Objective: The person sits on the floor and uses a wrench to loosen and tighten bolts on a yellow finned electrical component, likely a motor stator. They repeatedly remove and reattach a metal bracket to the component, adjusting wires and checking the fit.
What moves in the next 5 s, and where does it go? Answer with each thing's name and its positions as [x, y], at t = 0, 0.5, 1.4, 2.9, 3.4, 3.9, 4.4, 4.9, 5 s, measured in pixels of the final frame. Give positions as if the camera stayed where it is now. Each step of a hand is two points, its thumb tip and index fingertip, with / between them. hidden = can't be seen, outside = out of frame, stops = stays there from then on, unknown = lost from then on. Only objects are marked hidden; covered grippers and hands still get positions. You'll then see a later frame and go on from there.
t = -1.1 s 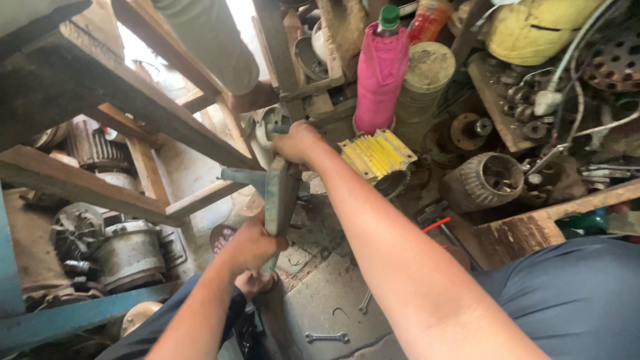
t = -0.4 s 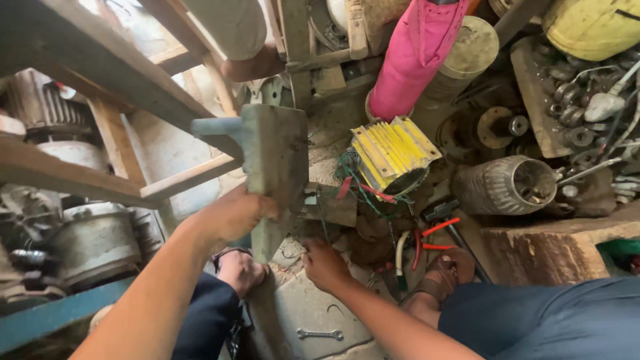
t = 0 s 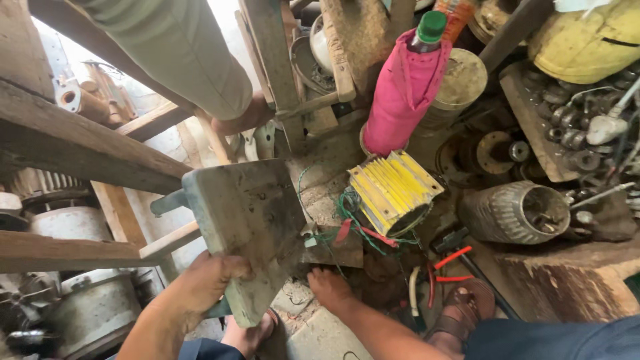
small grey plastic stool: [250, 230] [263, 229] [296, 207] [274, 209] [276, 214] [285, 213] [288, 210] stops
left hand: [243, 275]/[251, 276] [266, 272]/[278, 257] [319, 231]/[322, 224] [290, 231]/[295, 230] [288, 243]/[294, 237] [304, 243]/[298, 236] [305, 243]/[299, 231] [308, 239]/[307, 233] [307, 242]/[302, 235]
right hand: [312, 281]/[309, 278] [303, 310]/[303, 306] [329, 237]/[330, 225] [330, 251]/[330, 239] [314, 246]/[316, 234] [319, 237]/[322, 236] [321, 225]/[327, 234] [325, 226]/[321, 227] [321, 226]/[325, 234]

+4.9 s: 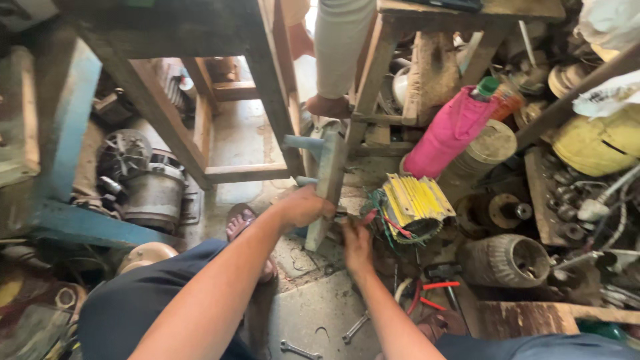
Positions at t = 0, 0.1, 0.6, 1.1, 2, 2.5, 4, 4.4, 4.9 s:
small grey plastic stool: [328, 185] [328, 186] [324, 191] [310, 189] [313, 199] [289, 188] [299, 161] [294, 152] [292, 153]
yellow finned motor stator: [415, 206] [415, 206] [415, 206] [415, 206] [415, 206] [416, 201] [343, 226] [345, 223] [346, 231]
left hand: [331, 213]/[329, 211] [329, 215]/[325, 212] [325, 217]/[321, 208] [304, 215]/[307, 213] [305, 233]/[313, 225] [284, 210]/[293, 204] [284, 184]/[283, 173] [282, 169]/[269, 157] [331, 226]/[307, 216]
right hand: [347, 212]/[340, 216] [343, 212]/[340, 225] [339, 212]/[341, 220] [413, 196]/[417, 205] [325, 234]/[328, 241] [374, 200]/[396, 202] [347, 232]/[373, 220] [340, 231]/[377, 199] [346, 261]/[364, 222]

